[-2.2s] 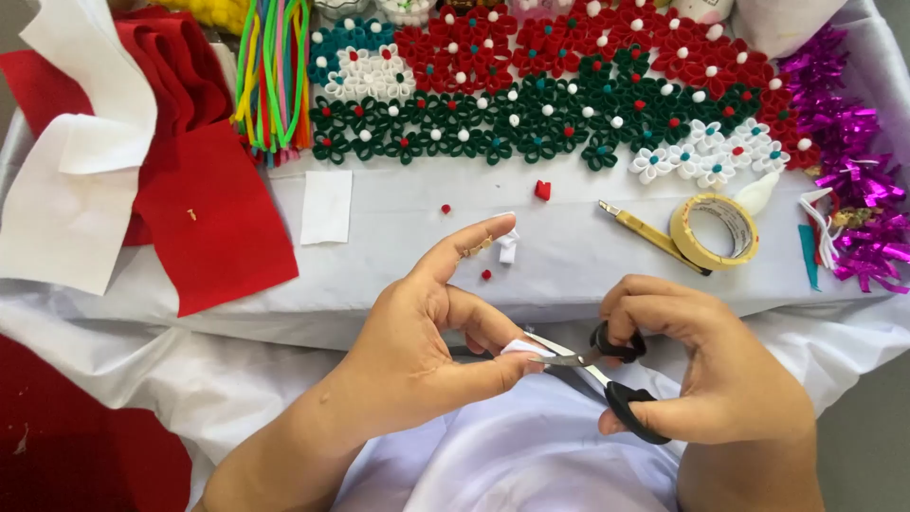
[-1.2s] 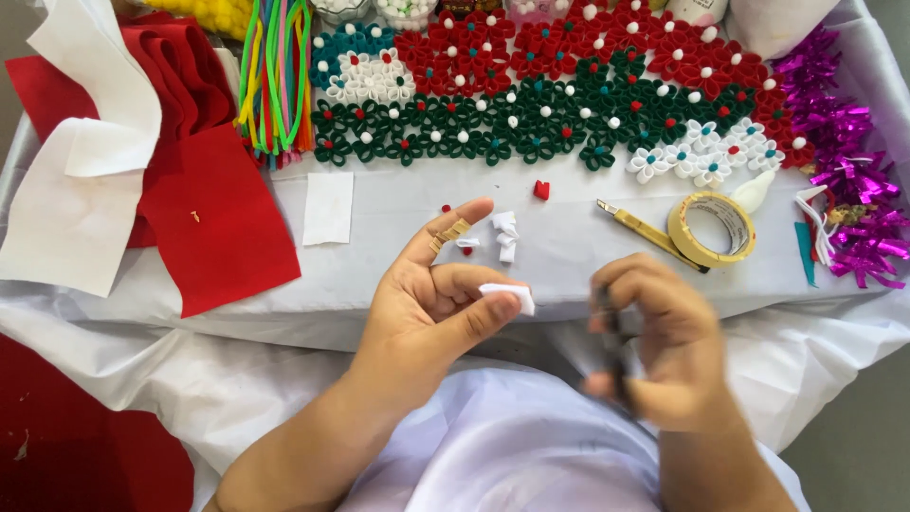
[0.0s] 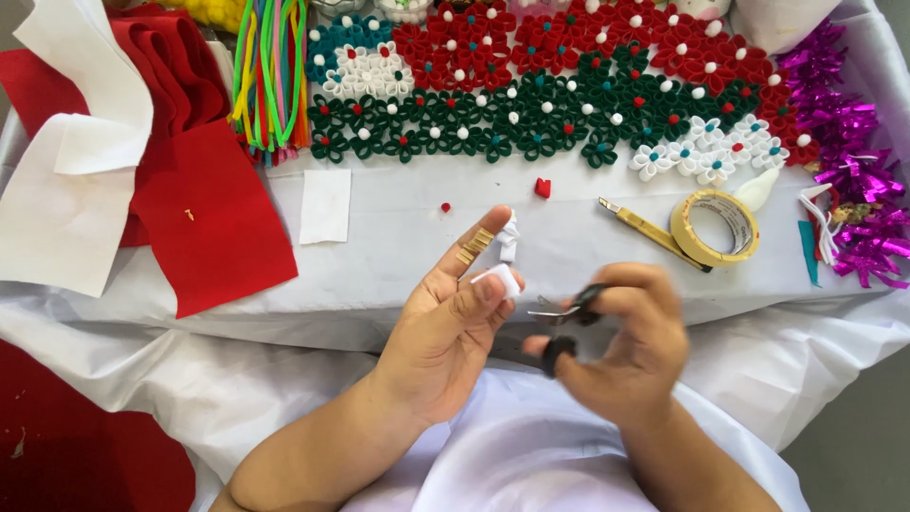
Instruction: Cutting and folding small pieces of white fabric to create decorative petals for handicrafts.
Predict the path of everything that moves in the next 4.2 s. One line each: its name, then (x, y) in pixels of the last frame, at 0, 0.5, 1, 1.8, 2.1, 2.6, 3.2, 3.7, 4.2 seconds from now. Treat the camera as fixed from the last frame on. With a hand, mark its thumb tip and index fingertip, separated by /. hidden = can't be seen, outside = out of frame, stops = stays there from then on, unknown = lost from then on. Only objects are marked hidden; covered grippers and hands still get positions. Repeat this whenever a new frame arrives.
black-handled scissors: (569, 324) (634, 318) (639, 317) (613, 274) (596, 271) (564, 257) stops
folded white fabric petal: (496, 279) (519, 299) (524, 305) (492, 276) (469, 271) (478, 383) (489, 424) (494, 428) (487, 347)
left hand: (494, 279)/(503, 213) (518, 299)/(516, 307) (524, 305)/(522, 311) (492, 282)/(466, 206) (469, 278)/(435, 198) (489, 399)/(510, 240) (492, 442)/(545, 293) (498, 446)/(554, 303) (497, 361)/(480, 238)
right hand: (526, 343)/(576, 306) (617, 291)/(681, 297) (635, 272)/(674, 291) (614, 296)/(660, 313) (596, 295)/(638, 303) (564, 262)/(564, 251) (521, 296)/(523, 294) (535, 298)/(541, 305) (553, 301)/(564, 300)

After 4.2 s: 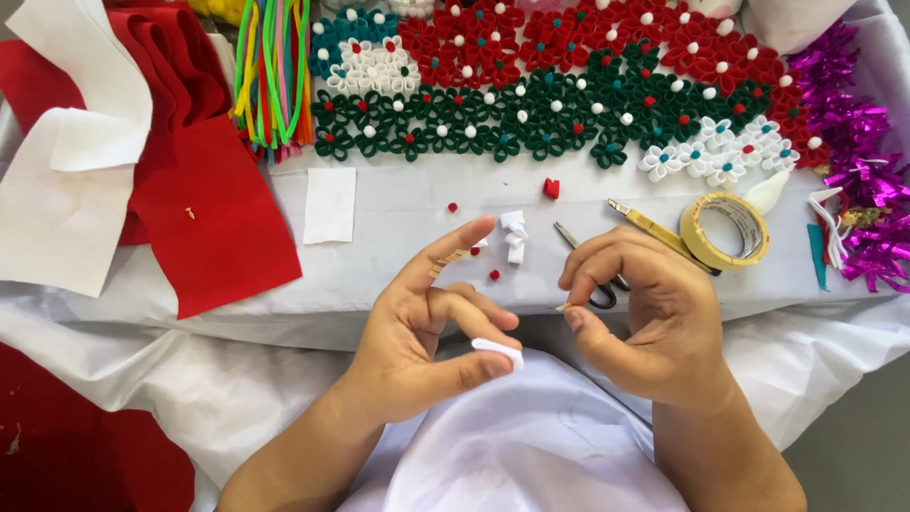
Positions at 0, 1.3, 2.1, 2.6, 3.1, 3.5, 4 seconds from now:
folded white fabric petal: (499, 351) (514, 398) (481, 313) (490, 316) (493, 321) (491, 321) (485, 327)
left hand: (511, 366)/(492, 239) (524, 414)/(481, 250) (489, 325)/(478, 290) (502, 327)/(488, 303) (507, 335)/(491, 314) (501, 331)/(493, 317) (497, 332)/(466, 280)
right hand: (567, 305)/(579, 304) (534, 321)/(547, 310) (563, 335)/(559, 335) (529, 321)/(524, 326) (524, 321)/(528, 327) (538, 332)/(534, 323) (513, 343)/(521, 329)

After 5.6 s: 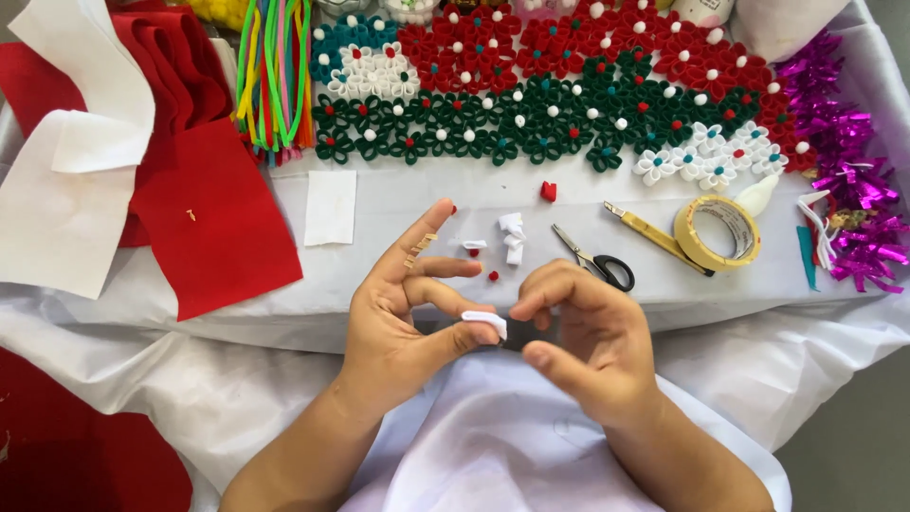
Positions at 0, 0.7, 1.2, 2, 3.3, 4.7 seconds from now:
folded white fabric petal: (485, 321) (526, 253) stops
left hand: (496, 332)/(482, 279) (413, 273)/(373, 181) (428, 300)/(419, 194) (449, 338)/(447, 203) (458, 262)/(428, 190) (459, 254)/(428, 190)
right hand: (531, 344)/(519, 314) (545, 250)/(544, 259) (566, 215)/(555, 211) (522, 302)/(523, 303) (578, 298)/(578, 220) (508, 248)/(547, 184)

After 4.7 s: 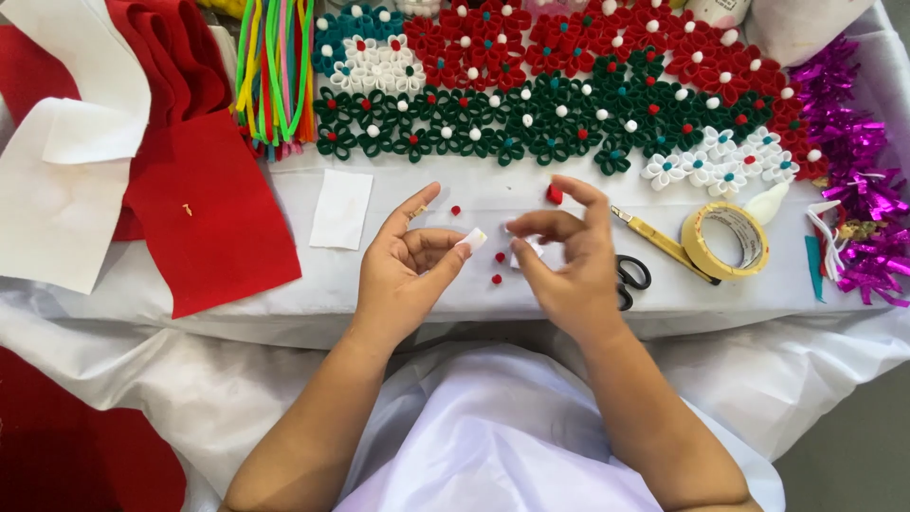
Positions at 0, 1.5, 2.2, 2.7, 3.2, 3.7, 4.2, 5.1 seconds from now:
folded white fabric petal: (532, 252) (532, 252) (532, 252) (532, 252) (595, 251) (536, 294) (535, 306) (537, 295)
folded white fabric petal: (472, 240) (512, 313) (486, 296) (478, 283) (474, 283) (495, 302) (497, 311) (496, 300)
left hand: (464, 251)/(434, 185) (516, 311)/(474, 219) (496, 301)/(463, 210) (489, 289)/(453, 213) (489, 290)/(467, 239) (504, 303)/(470, 217) (504, 311)/(468, 221) (498, 300)/(428, 213)
right hand: (513, 246)/(555, 182) (535, 313)/(536, 316) (564, 258)/(578, 243) (541, 255)/(535, 230) (570, 241)/(555, 229) (540, 300)/(558, 282) (537, 309)/(555, 291) (541, 304)/(579, 288)

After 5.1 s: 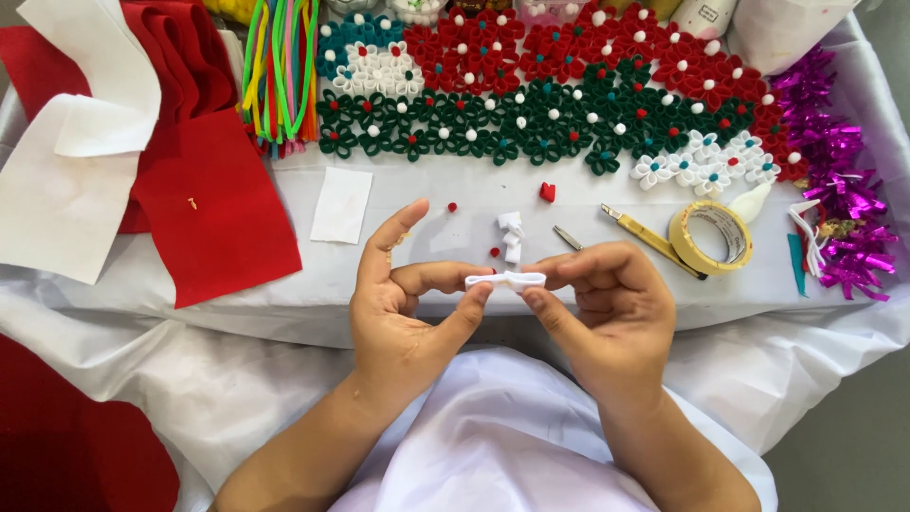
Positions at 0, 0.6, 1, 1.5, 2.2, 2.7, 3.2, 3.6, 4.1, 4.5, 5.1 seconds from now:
folded white fabric petal: (525, 280) (505, 297) (508, 300) (511, 317) (545, 402) (507, 323) (505, 321) (507, 319) (511, 323) (443, 285) (448, 285)
folded white fabric petal: (485, 280) (495, 297) (505, 306) (510, 317) (538, 397) (505, 319) (503, 318) (505, 318) (508, 322) (443, 282) (450, 283)
left hand: (489, 289)/(423, 207) (510, 327)/(430, 227) (506, 334)/(434, 235) (505, 328)/(445, 226) (534, 408)/(542, 262) (501, 324)/(466, 216) (500, 326)/(465, 223) (506, 330)/(469, 227) (510, 335)/(465, 230) (455, 287)/(409, 208) (458, 290)/(427, 224)
right hand: (530, 294)/(566, 278) (521, 312)/(553, 309) (521, 319)/(567, 294) (532, 325)/(572, 301) (535, 294)/(533, 298) (540, 342)/(539, 339) (529, 332)/(536, 333) (524, 322)/(539, 327) (529, 328)/(588, 316) (537, 260)/(543, 246) (527, 224)/(528, 221)

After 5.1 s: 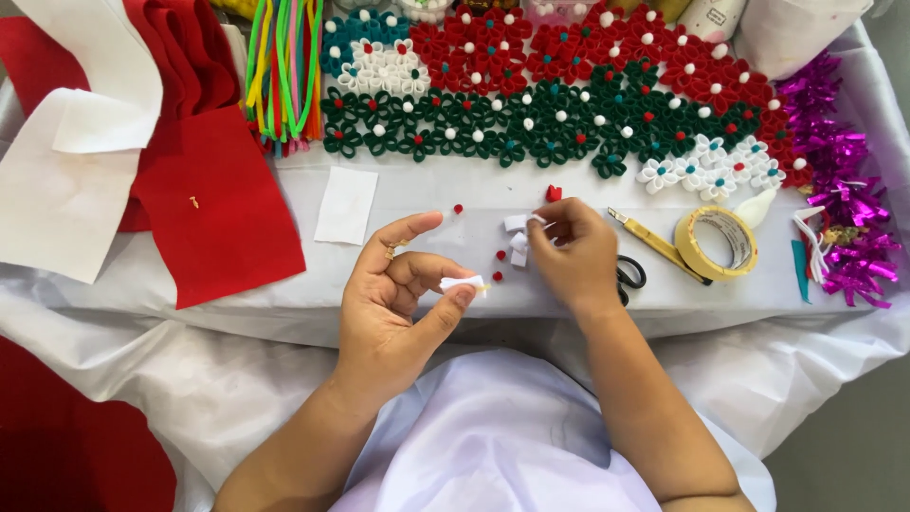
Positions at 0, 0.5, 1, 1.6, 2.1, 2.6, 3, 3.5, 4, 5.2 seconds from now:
folded white fabric petal: (462, 286) (489, 292) (498, 303) (497, 309) (491, 309) (511, 294) (535, 306) (529, 351) (549, 413) (543, 413)
folded white fabric petal: (461, 283) (487, 288) (498, 297) (495, 304) (490, 302) (506, 291) (532, 302) (528, 348) (549, 410) (543, 410)
folded white fabric petal: (536, 223) (547, 261) (537, 294) (533, 308) (535, 307) (536, 302) (546, 315) (534, 357) (559, 425) (550, 427)
left hand: (469, 291)/(438, 223) (499, 303)/(463, 222) (511, 318)/(476, 232) (511, 325)/(488, 252) (515, 317)/(448, 224) (513, 314)/(439, 225) (528, 331)/(462, 233) (515, 364)/(479, 205) (540, 421)/(552, 255) (534, 426)/(549, 246)
right hand: (535, 223)/(535, 220) (546, 270)/(562, 255) (543, 305)/(556, 297) (539, 318)/(550, 310) (528, 322)/(551, 318) (537, 332)/(571, 316) (544, 322)/(595, 309) (571, 332)/(567, 291) (537, 300)/(534, 311) (553, 303)/(551, 307)

